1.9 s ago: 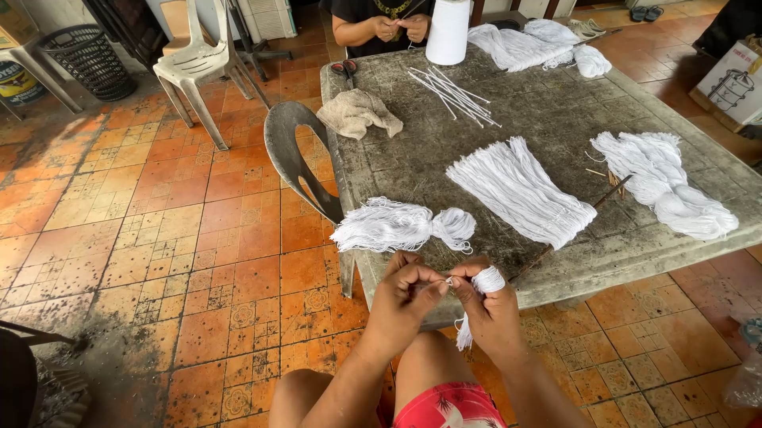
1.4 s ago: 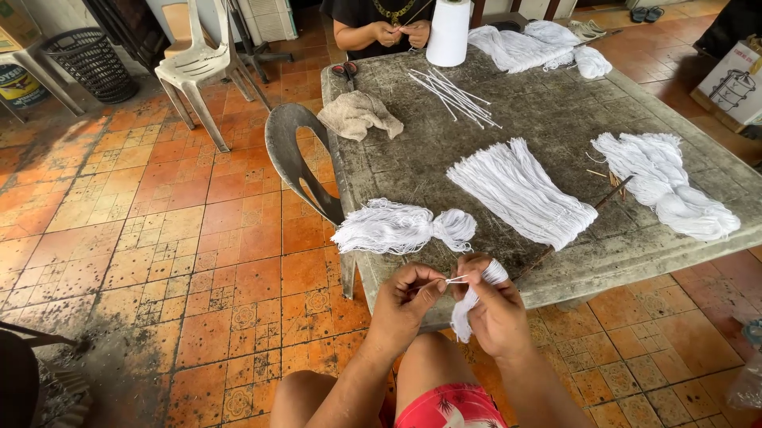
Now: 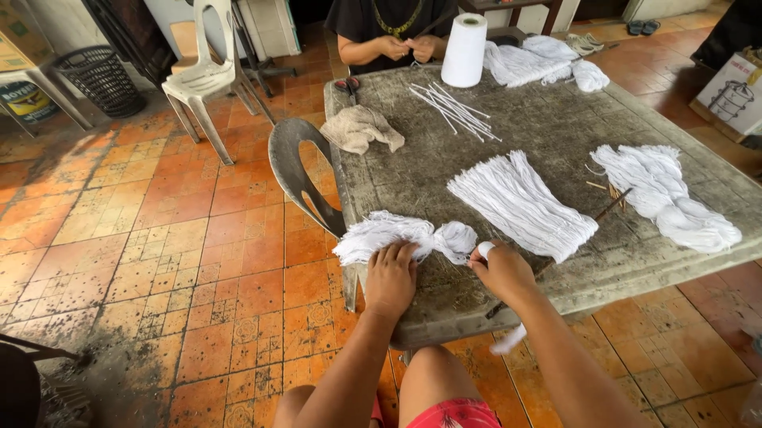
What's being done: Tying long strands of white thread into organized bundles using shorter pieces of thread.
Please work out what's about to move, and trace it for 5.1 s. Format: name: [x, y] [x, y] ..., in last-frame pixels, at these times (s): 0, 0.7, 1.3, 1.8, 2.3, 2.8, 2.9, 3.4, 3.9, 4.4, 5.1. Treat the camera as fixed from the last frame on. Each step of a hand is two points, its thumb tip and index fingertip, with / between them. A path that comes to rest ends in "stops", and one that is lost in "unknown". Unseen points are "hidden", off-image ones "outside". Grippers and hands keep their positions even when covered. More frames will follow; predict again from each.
small white thread bundle: [487, 251] [646, 287] [557, 282] [579, 293] [574, 290] [605, 282] [610, 280] [631, 286] [489, 334] [519, 342] [524, 338]
single white thread strand: hidden hidden [478, 274] [473, 287] [470, 289] [485, 282] [486, 281] [487, 281] [441, 309] [461, 335] [481, 329]
left hand: [415, 264]/[416, 246] [423, 259]/[423, 248] [426, 277]/[429, 289] [394, 272]/[396, 278] [393, 284]/[393, 289] [389, 283]/[390, 285] [385, 281]/[391, 283] [395, 286]/[393, 286] [447, 321]/[472, 325] [461, 335]/[460, 339] [475, 330]/[476, 323]
right hand: [473, 266]/[474, 265] [604, 291]/[602, 290] [532, 277]/[531, 284] [555, 285]/[552, 287] [548, 283]/[547, 284] [584, 277]/[582, 266] [587, 282]/[586, 260] [582, 277]/[600, 258] [448, 336]/[448, 316] [470, 342]/[475, 320] [484, 340]/[484, 335]

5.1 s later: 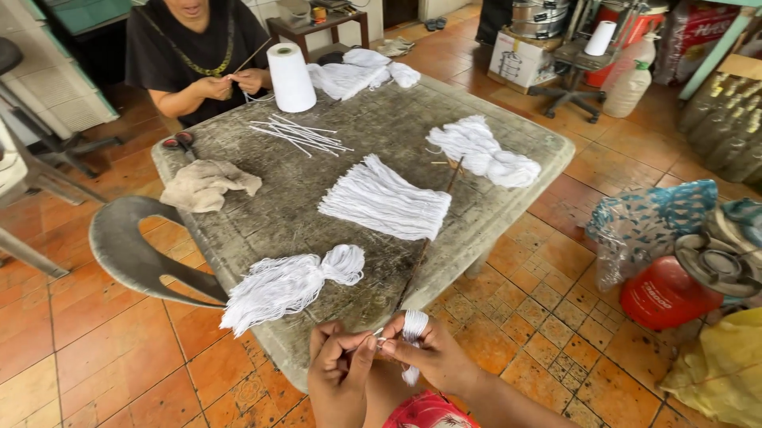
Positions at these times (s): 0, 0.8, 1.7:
small white thread bundle: [414, 326] [400, 316] [452, 226]
single white thread strand: [377, 338] [361, 336] hidden
left hand: [373, 341]/[372, 334] [356, 343]/[358, 350] [309, 312]/[315, 300]
right hand: [384, 345]/[382, 341] [373, 330]/[374, 333] [433, 230]/[428, 217]

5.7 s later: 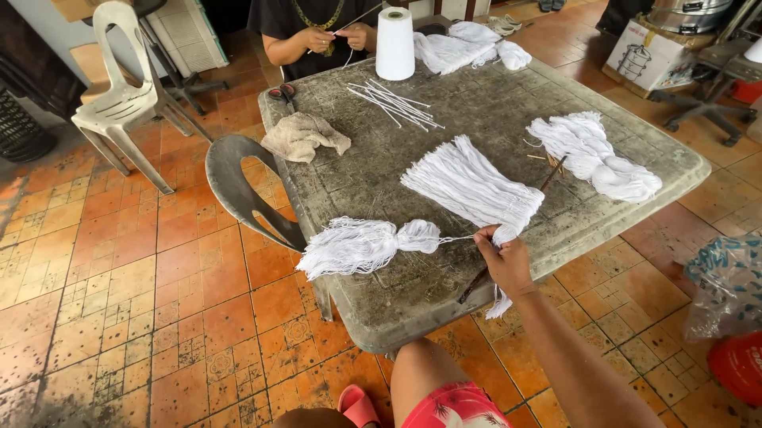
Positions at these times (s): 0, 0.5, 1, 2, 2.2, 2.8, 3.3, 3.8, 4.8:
small white thread bundle: [505, 237] [501, 237] [500, 233] [581, 221] [492, 263] [500, 279] [513, 290] [513, 288] [543, 269]
single white thread strand: [457, 238] [455, 240] [456, 234] [497, 274] [478, 273] [430, 272] [430, 282] [428, 287] [436, 308]
right hand: [480, 234]/[478, 245] [477, 234]/[476, 249] [478, 233]/[474, 245] [549, 232]/[546, 238] [470, 276]/[469, 269] [499, 253]/[479, 251] [513, 261]/[511, 266] [511, 262]/[508, 265] [497, 279]/[506, 266]

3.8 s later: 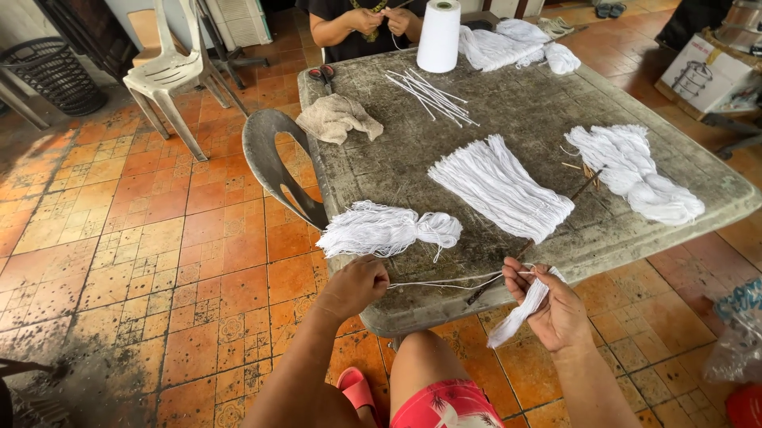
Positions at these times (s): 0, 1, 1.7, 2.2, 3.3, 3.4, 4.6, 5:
small white thread bundle: [535, 296] [572, 280] [476, 317] [431, 344] [463, 328] [461, 328] [426, 344] [550, 290]
single white thread strand: [448, 283] [455, 303] [420, 312] [449, 349] [413, 317] [412, 319] [411, 333] [480, 291]
left hand: [382, 281]/[379, 284] [377, 279]/[386, 250] [419, 316]/[420, 317] [438, 344]/[441, 339] [405, 327]/[407, 324] [406, 328]/[409, 327] [412, 318]/[416, 316] [425, 303]/[430, 305]
right hand: [536, 269]/[533, 272] [522, 283]/[533, 272] [435, 317]/[436, 298] [425, 322]/[425, 318] [427, 318]/[427, 313] [425, 319]/[426, 312] [424, 377]/[397, 326] [585, 261]/[572, 244]

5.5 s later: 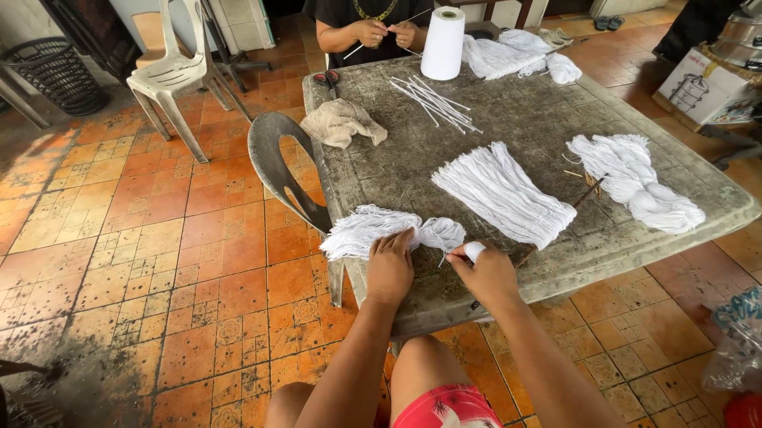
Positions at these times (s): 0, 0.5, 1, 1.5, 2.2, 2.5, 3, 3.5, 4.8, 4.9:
small white thread bundle: [474, 251] [489, 261] [623, 255] [494, 277] [540, 290] [543, 294] [546, 288] [553, 286] [460, 303] [435, 329]
single white thread strand: [444, 257] [463, 249] [539, 330] [461, 287] [454, 282] [464, 284] [451, 281] [458, 279] [414, 313] [416, 362]
left hand: [404, 249]/[411, 230] [406, 251]/[411, 231] [409, 248]/[413, 233] [463, 285]/[463, 291] [377, 273]/[375, 277] [404, 277]/[401, 274] [376, 273]/[376, 276] [377, 281]/[377, 279] [412, 319]/[414, 318] [426, 328]/[427, 323]
right hand: [451, 264]/[454, 260] [473, 251]/[473, 254] [578, 262]/[583, 258] [468, 284]/[468, 293] [539, 265]/[539, 270] [539, 268]/[542, 272] [529, 278]/[529, 271] [546, 272]/[544, 263] [431, 310]/[426, 305] [422, 321]/[419, 322]

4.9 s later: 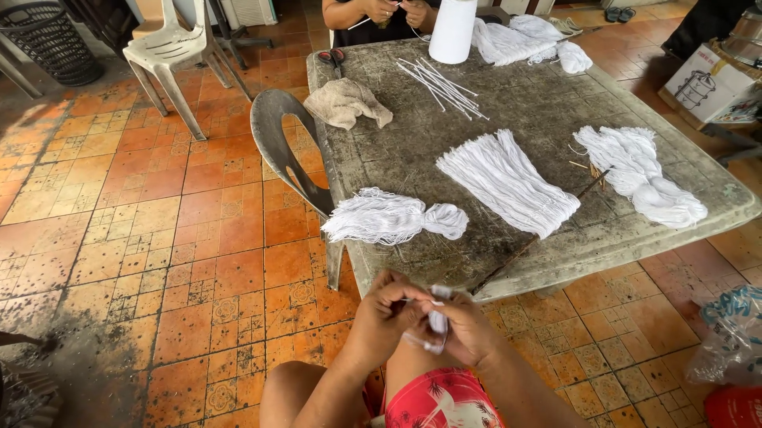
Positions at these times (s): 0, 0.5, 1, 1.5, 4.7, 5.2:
small white thread bundle: [438, 309] [497, 287] [537, 289] [530, 302] hidden [600, 337]
single white thread strand: [419, 340] [456, 279] [492, 282] [491, 300] hidden hidden
left hand: [430, 307]/[431, 302] [448, 284]/[450, 280] [485, 286]/[488, 288] [480, 294]/[486, 288] unknown
right hand: [425, 301]/[422, 302] [464, 290]/[460, 288] [502, 282]/[496, 280] [515, 319]/[498, 291] unknown

